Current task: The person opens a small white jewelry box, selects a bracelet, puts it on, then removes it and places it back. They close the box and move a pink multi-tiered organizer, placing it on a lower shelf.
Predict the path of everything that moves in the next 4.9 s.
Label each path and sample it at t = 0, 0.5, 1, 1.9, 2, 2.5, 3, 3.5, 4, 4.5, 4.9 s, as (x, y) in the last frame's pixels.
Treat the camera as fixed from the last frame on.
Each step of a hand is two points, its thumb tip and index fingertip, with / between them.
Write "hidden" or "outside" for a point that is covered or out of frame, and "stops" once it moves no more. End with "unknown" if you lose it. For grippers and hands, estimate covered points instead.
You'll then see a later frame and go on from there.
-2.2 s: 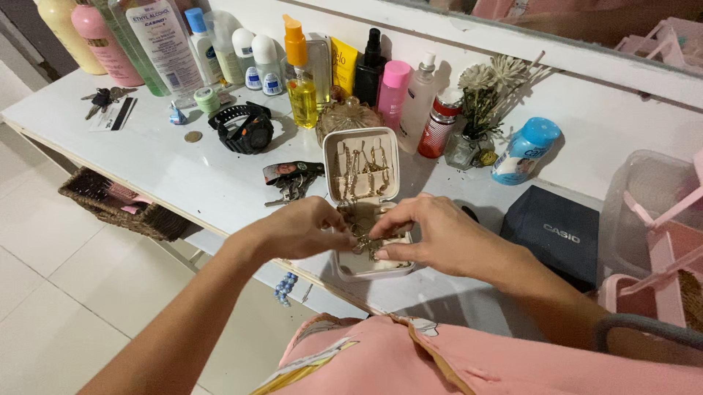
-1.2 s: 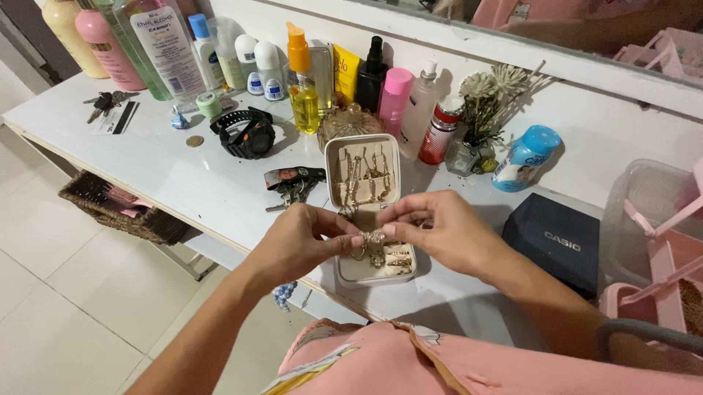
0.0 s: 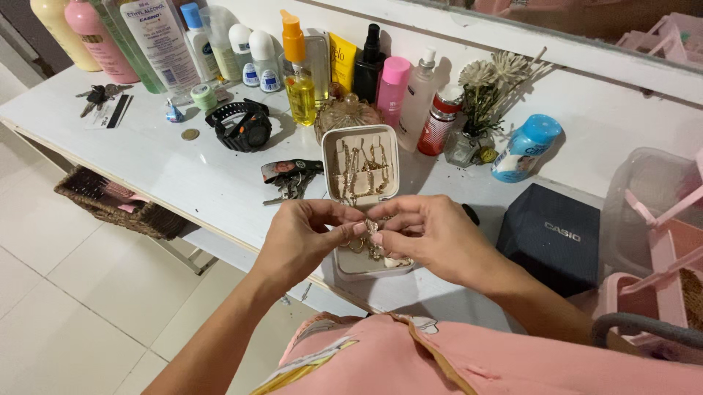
small white zippered jewelry box: (367, 219) (367, 219) (367, 219) (376, 226) (376, 228) (373, 232) (380, 224) (353, 230) (355, 223) (368, 206) (392, 202)
gold bracelet: (370, 232) (368, 236) (357, 262) (367, 255) (367, 255) hidden hidden hidden hidden hidden hidden
left hand: (360, 228)/(360, 222) (365, 248)/(360, 236) (328, 193)/(333, 181) (328, 212)/(337, 186) (332, 219)/(341, 198) (333, 212)/(319, 205) (379, 215)/(342, 195) (341, 191)/(363, 209) (346, 188)/(365, 202) (347, 174)/(361, 190) (365, 164)/(386, 196)
right hand: (378, 241)/(371, 223) (372, 233)/(372, 231) (368, 256)/(371, 248) (421, 174)/(411, 177) (418, 193)/(408, 186) (424, 212)/(410, 186) (416, 209)/(392, 190) (413, 208)/(391, 200) (421, 206)/(429, 205) (420, 216)/(422, 216) (462, 182)/(447, 197)

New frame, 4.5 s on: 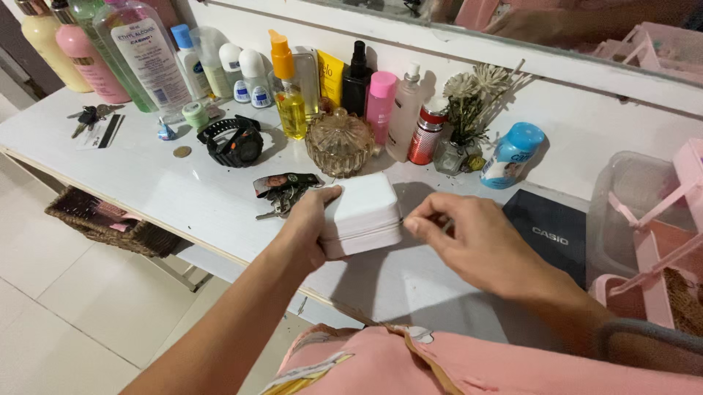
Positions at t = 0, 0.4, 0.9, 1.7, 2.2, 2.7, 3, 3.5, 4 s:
small white zippered jewelry box: (360, 216) (383, 212) (378, 208) (382, 214) (393, 202) (394, 213) (388, 211) (389, 209) (375, 213)
left hand: (339, 186)/(354, 201) (355, 176)/(377, 207) (352, 183)/(365, 209) (359, 182)/(382, 188) (366, 172)/(382, 190) (377, 204)/(389, 205) (379, 215)/(380, 199) (375, 209)/(368, 196) (346, 191)/(363, 204)
right hand: (410, 225)/(412, 224) (450, 191)/(436, 205) (428, 208)/(437, 212) (447, 190)/(447, 208) (410, 225)/(409, 234) (434, 207)/(424, 221) (424, 210)/(411, 221) (416, 211)/(407, 224) (423, 203)/(420, 219)

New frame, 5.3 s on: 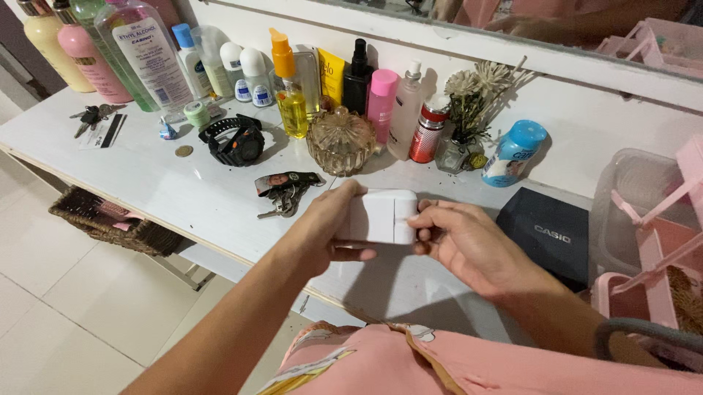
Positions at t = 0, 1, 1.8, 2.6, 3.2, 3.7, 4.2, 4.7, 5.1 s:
small white zippered jewelry box: (377, 217) (367, 204) (364, 205) (379, 201) (379, 202) (377, 204) (380, 207) (377, 205) (378, 197)
left hand: (362, 185)/(372, 198) (362, 181)/(347, 190) (347, 180)/(359, 192) (345, 193)/(357, 179) (351, 203)/(352, 179) (349, 208)/(351, 183) (356, 210)/(351, 192) (369, 213)/(351, 190) (364, 210)/(355, 185)
right hand: (416, 215)/(413, 219) (425, 203)/(429, 196) (417, 201)/(416, 188) (433, 199)/(435, 190) (429, 200)/(432, 191) (425, 202)/(429, 192) (417, 206)/(428, 199) (396, 223)/(405, 210) (387, 216)/(404, 205)

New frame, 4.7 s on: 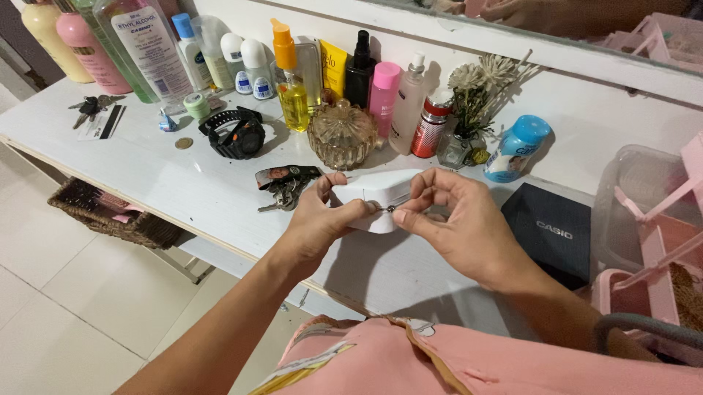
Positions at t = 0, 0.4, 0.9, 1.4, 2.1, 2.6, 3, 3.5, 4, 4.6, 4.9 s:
small white zippered jewelry box: (379, 199) (380, 191) (373, 202) (402, 212) (394, 233) (388, 247) (388, 247) (394, 229) outside stops
dark Casio watch box: (548, 233) (548, 233) (548, 233) (548, 233) (548, 233) (537, 242) (478, 250) (467, 249) (590, 270) stops
left hand: (370, 207)/(352, 184) (365, 203)/(356, 178) (368, 228)/(353, 179) (356, 217)/(354, 161) (433, 219)/(454, 164) (505, 276)/(554, 163) (412, 290)/(427, 159) (412, 277)/(369, 195) (459, 237)/(420, 158) (549, 210)/(560, 201) (580, 121)/(567, 118)
right hand: (397, 217)/(407, 204) (388, 210)/(406, 198) (403, 216)/(405, 209) (431, 209)/(426, 192) (522, 215)/(527, 178) (552, 265)/(569, 214) (467, 260)/(512, 235) (429, 269)/(523, 227) (503, 260)/(557, 228) outside outside

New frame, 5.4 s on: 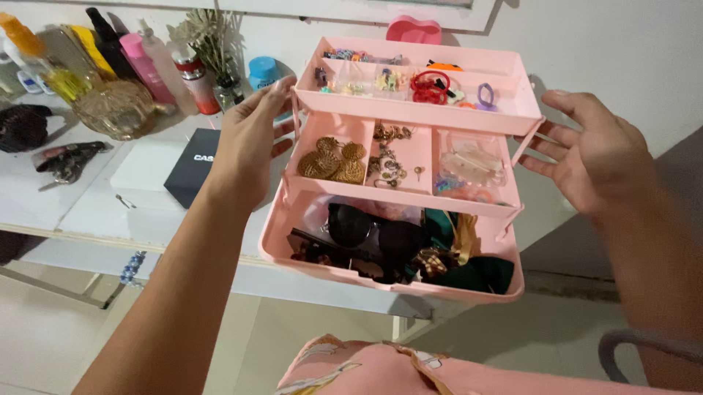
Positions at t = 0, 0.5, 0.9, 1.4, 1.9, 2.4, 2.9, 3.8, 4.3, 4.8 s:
left hand: (281, 88)/(298, 85) (293, 115)/(294, 112) (325, 167)/(312, 157) (324, 172)/(315, 166) (325, 173)/(315, 163) (327, 170)/(315, 163) (392, 194)/(383, 181) (389, 188)/(384, 180) (377, 185)/(375, 173) (357, 208)/(345, 217)
right hand: (563, 98)/(551, 100) (530, 150)/(538, 136) (441, 168)/(435, 155) (413, 170)/(401, 154) (409, 167)/(395, 128) (417, 157)/(397, 141) (454, 141)/(431, 133) (429, 145)/(413, 137) (445, 149)/(422, 144) (469, 210)/(453, 205)

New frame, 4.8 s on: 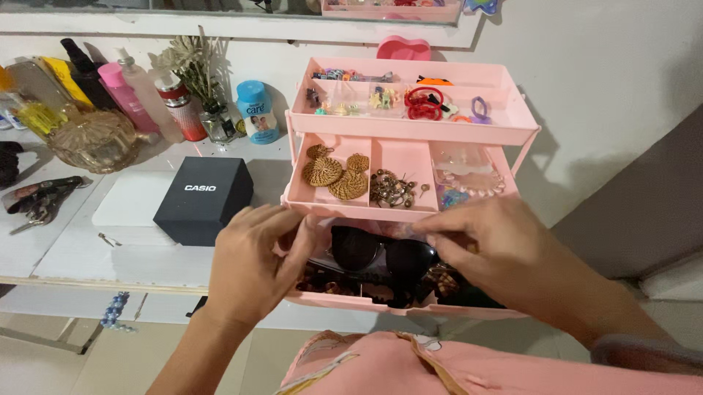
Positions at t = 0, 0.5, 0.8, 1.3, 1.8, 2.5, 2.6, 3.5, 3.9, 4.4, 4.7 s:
pink multi-tiered organizer: (404, 182) (404, 182) (404, 182) (404, 182) (404, 182) (404, 182) (404, 182) (397, 181) (405, 184) (407, 196) (415, 210)
black sunglasses: (382, 251) (391, 256) (430, 219) (471, 169) (451, 223) (401, 254) (395, 252) (399, 258) stops
thin black headband: (349, 275) (349, 275) (349, 275) (373, 238) (393, 270) (349, 289) stops
left hand: (313, 221)/(304, 228) (311, 254)/(326, 252) (309, 251)/(316, 254) (326, 230)/(319, 225) (377, 270)/(355, 289) (348, 238)/(336, 229) (346, 237)/(335, 227) (290, 68)/(309, 82) (291, 78)/(303, 76) (287, 96)/(303, 83) (286, 119)/(305, 107)
right hand: (443, 246)/(432, 236) (438, 267)/(441, 254) (482, 222)/(468, 211) (535, 183)/(519, 177) (509, 202)/(498, 209) (453, 243)/(446, 228) (446, 239)/(446, 225) (522, 98)/(502, 98) (533, 103)/(514, 97) (539, 116)/(505, 101) (547, 138)/(517, 116)

